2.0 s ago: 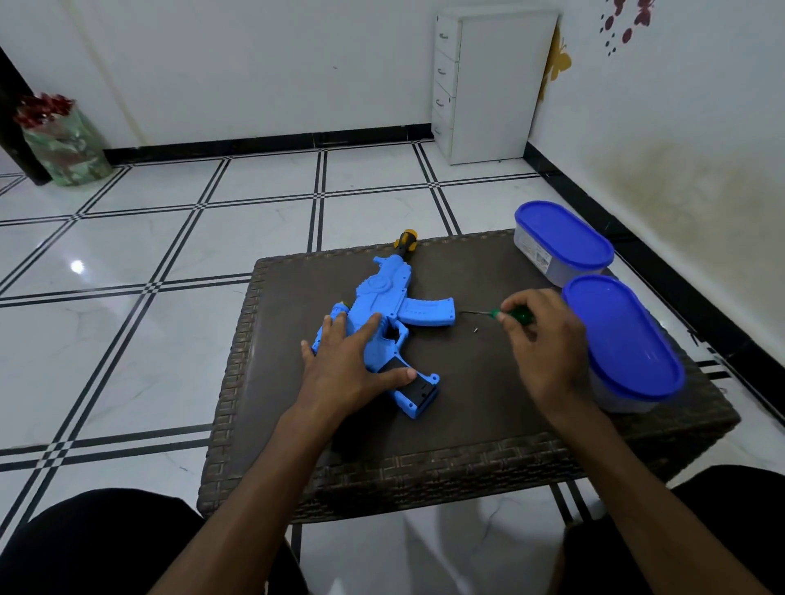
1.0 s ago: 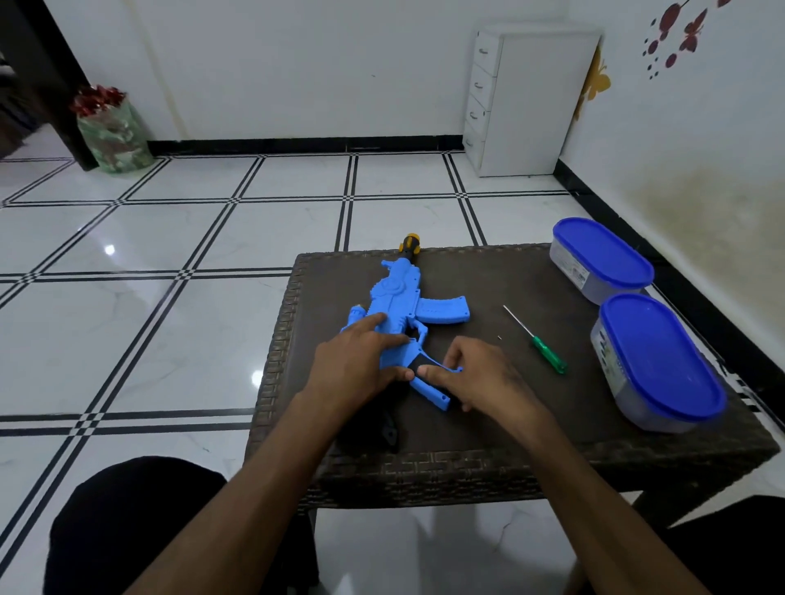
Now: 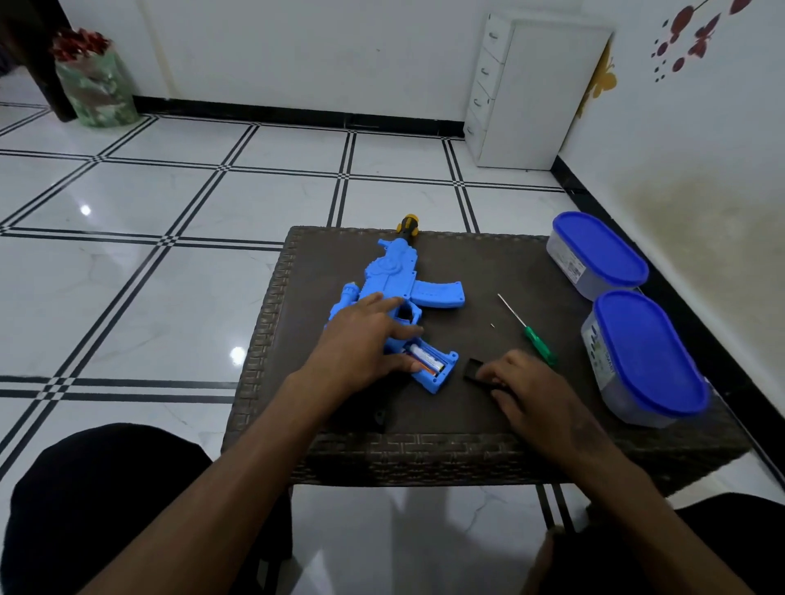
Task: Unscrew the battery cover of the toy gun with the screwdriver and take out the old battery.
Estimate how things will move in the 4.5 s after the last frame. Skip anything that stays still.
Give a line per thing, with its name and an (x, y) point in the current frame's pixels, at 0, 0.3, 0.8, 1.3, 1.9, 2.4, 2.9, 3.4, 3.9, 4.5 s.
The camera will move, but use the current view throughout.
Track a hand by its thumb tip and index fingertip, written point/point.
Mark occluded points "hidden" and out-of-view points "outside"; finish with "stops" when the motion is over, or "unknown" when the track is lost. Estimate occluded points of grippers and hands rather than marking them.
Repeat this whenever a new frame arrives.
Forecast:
green-handled screwdriver: (529, 331) (531, 331) (520, 290) (497, 324) (460, 323) (462, 327) (509, 345) (484, 334) (455, 335) (459, 336)
black battery cover: (481, 374) (504, 372) stops
left hand: (420, 364)/(423, 324) (430, 361)/(433, 335) (426, 362)/(432, 334) (425, 364)/(430, 332) (425, 366)/(428, 337) (426, 365)/(428, 344) (427, 364)/(434, 342) (423, 369)/(417, 328) stops
right hand: (488, 391)/(472, 376) (530, 342)/(532, 314) (524, 303)/(523, 285) (506, 295)/(502, 300) (443, 305)/(451, 305) (452, 309)/(457, 314) (529, 324)/(518, 328) (454, 353)/(467, 337) (441, 359)/(446, 347) (442, 366)/(447, 347)

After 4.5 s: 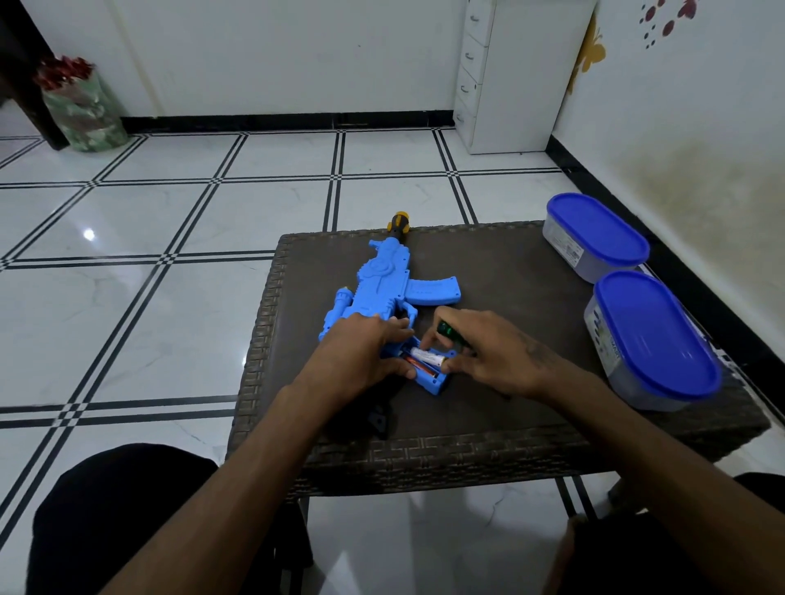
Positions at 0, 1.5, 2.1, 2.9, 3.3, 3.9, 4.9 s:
green-handled screwdriver: (454, 335) (487, 308) (459, 328) (460, 338) (470, 334) (499, 350) (449, 332)
white AA battery: (428, 357) (461, 313) stops
left hand: (416, 372)/(414, 325) (418, 377)/(416, 353) (418, 377)/(415, 355) (418, 376)/(416, 351) (416, 377)/(415, 354) (417, 377)/(414, 351) (420, 376)/(400, 345)
right hand: (440, 367)/(442, 347) (477, 288)/(473, 287) (446, 308)/(450, 304) (438, 330)/(444, 331) (456, 323)/(459, 326) (514, 325)/(510, 324) (436, 360)/(445, 344)

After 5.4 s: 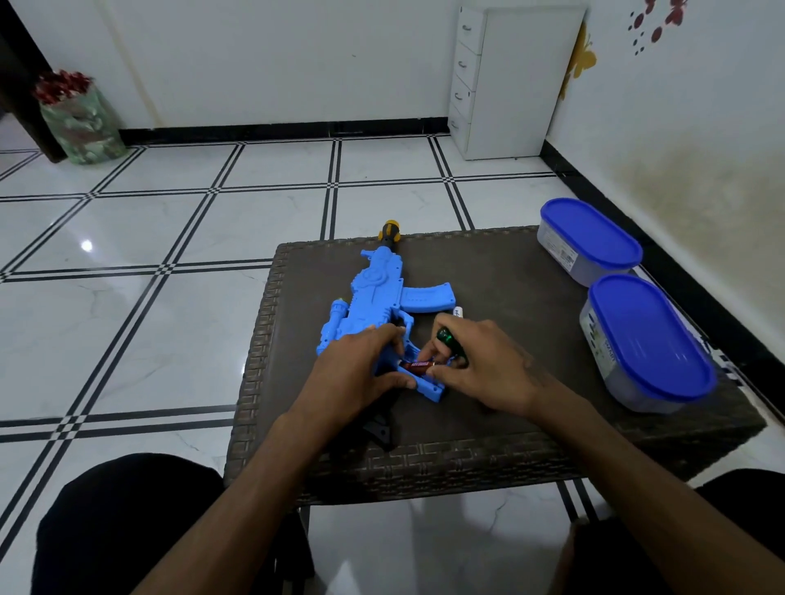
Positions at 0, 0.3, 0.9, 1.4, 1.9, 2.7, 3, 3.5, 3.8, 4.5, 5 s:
blue toy gun: (370, 313) (370, 319) (371, 286) (361, 290) (368, 286) (367, 311) stops
green-handled screwdriver: (453, 345) (535, 306) (509, 309) (460, 309) (415, 306) (445, 278) (434, 299) (427, 325) (417, 310) (428, 296) (487, 298)
red AA battery: (421, 366) (499, 318) (499, 322) (504, 327) (511, 331) stops
left hand: (419, 385)/(401, 352) (398, 377)/(339, 306) (379, 342)/(349, 276) (374, 344)/(341, 282) (384, 344)/(349, 284) (378, 361)/(353, 312) (387, 341)/(353, 311) (398, 354)/(353, 306) (399, 352)/(354, 307) (398, 352)/(392, 343) (405, 349)/(401, 346)
right hand: (429, 368)/(447, 356) (508, 318)/(518, 309) (495, 317)/(505, 314) (447, 316)/(459, 317) (389, 346)/(418, 319) (432, 275)/(439, 287) (434, 272)/(433, 279) (437, 306)/(432, 310) (422, 277)/(418, 292) (435, 259)/(429, 275) (449, 302)/(464, 304)

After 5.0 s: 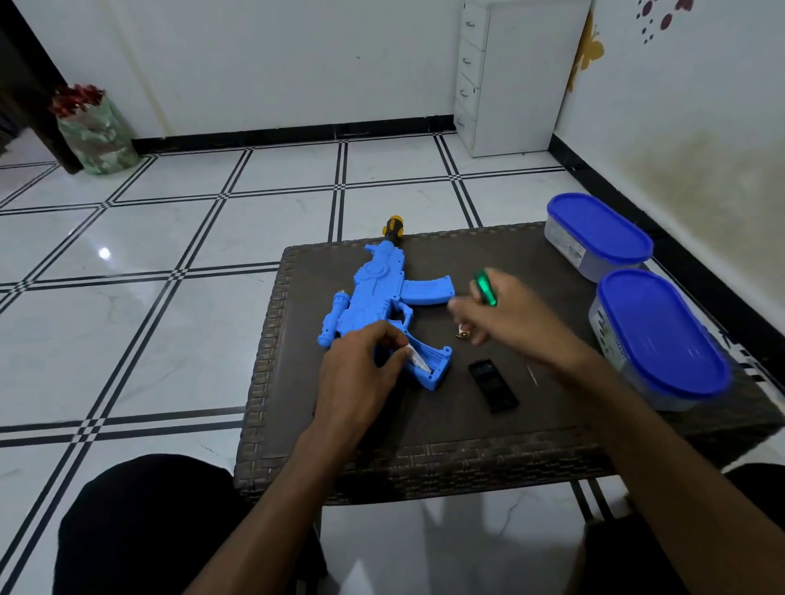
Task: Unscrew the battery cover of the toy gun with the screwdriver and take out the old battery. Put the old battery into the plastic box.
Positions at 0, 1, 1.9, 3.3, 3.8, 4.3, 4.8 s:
blue toy gun: (370, 310) (370, 311) (388, 314) stops
green-handled screwdriver: (491, 297) (502, 313) (543, 334) (552, 349) stops
white AA battery: (417, 358) (494, 337) (499, 341) stops
clear plastic box: (586, 252) (586, 252) (586, 252) (557, 257) (544, 272) (556, 263) (557, 253)
blue oval lid: (599, 228) (599, 228) (599, 228) (553, 237) (549, 248) (551, 239) (543, 195)
left hand: (409, 350)/(405, 347) (432, 359)/(412, 329) (456, 345)/(438, 317) (543, 264)/(509, 224) (564, 276)/(521, 254) (571, 272)/(517, 255) (562, 208)/(533, 238)
right hand: (452, 302)/(468, 304) (495, 338)/(502, 321) (528, 332)/(538, 311) (598, 232)/(614, 235) (559, 236)/(594, 235) (557, 225)/(590, 217) (591, 177)/(569, 216)

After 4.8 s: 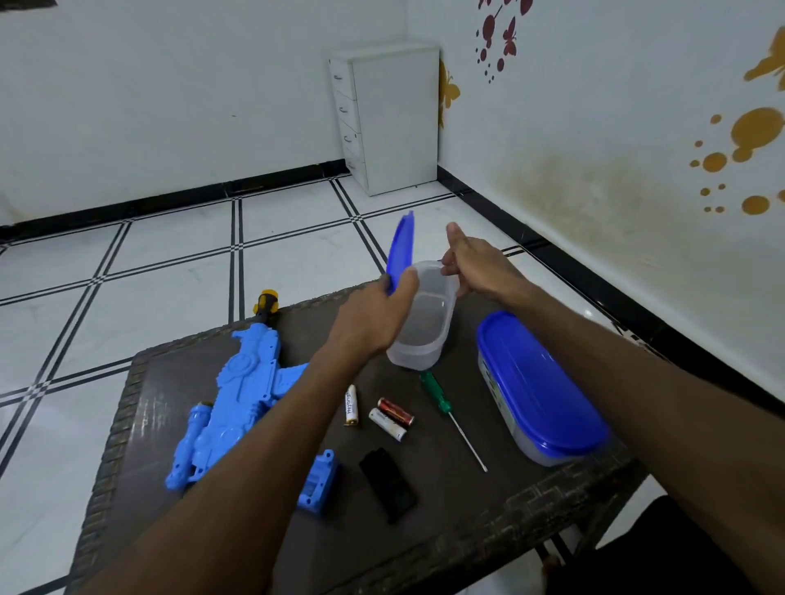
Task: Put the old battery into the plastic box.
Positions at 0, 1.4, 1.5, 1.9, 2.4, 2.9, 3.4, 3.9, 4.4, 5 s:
red AA battery: (395, 411) (395, 373) (405, 334) (426, 302) (435, 320) (435, 320) (435, 320) hidden hidden hidden
white AA battery: (386, 423) (384, 391) (390, 348) (421, 333) hidden hidden hidden hidden hidden hidden
clear plastic box: (423, 317) (378, 361) (378, 361) (378, 361) (378, 361) (378, 361) (427, 333) (454, 309) (446, 327) (440, 330)
blue oval lid: (400, 254) (249, 375) (256, 374) (271, 367) (262, 372) (280, 361) (397, 312) (436, 291) (428, 295) (429, 300)
left hand: (420, 267)/(406, 296) (260, 394)/(226, 358) (265, 393)/(231, 356) (282, 387)/(247, 351) (274, 391)/(239, 358) (292, 381)/(258, 346) (409, 330)/(368, 295) (459, 310)/(407, 276) (457, 320)/(406, 323) (452, 328)/(403, 319)
right hand: (446, 226)/(440, 263) (381, 401)/(387, 379) (390, 357)/(397, 340) (417, 315)/(424, 294) (337, 400)/(356, 379) (393, 317)/(404, 306) (435, 259)/(439, 273) (453, 261)/(451, 254) (433, 253)/(426, 249) (445, 253)/(433, 255)

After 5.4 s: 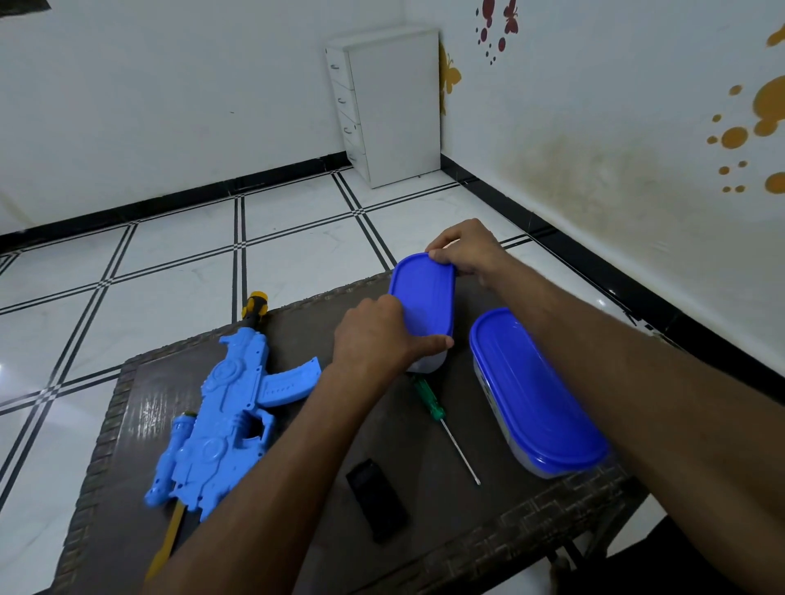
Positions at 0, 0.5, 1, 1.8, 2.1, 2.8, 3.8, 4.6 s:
clear plastic box: (426, 335) (421, 330) (419, 337) (427, 321) (433, 311) (432, 320) stops
blue oval lid: (422, 299) (421, 298) (421, 310) (425, 292) (431, 283) (430, 290) stops
plastic box with blue lid: (535, 394) (535, 394) (535, 394) (535, 394) (535, 394) (537, 398) (524, 408) (526, 414)
left hand: (449, 336)/(396, 330) (450, 332)/(396, 331) (396, 332)/(394, 335) (405, 315)/(403, 320) (412, 310)/(410, 312) (429, 369)/(436, 375) (478, 428)/(477, 397) (397, 387)/(407, 388)
right hand: (434, 256)/(428, 254) (442, 264)/(435, 261) (388, 262)/(415, 263) (439, 299)/(454, 289) (450, 296)/(456, 278) (501, 327)/(501, 313) (524, 320)/(535, 327) (480, 417)/(518, 322)

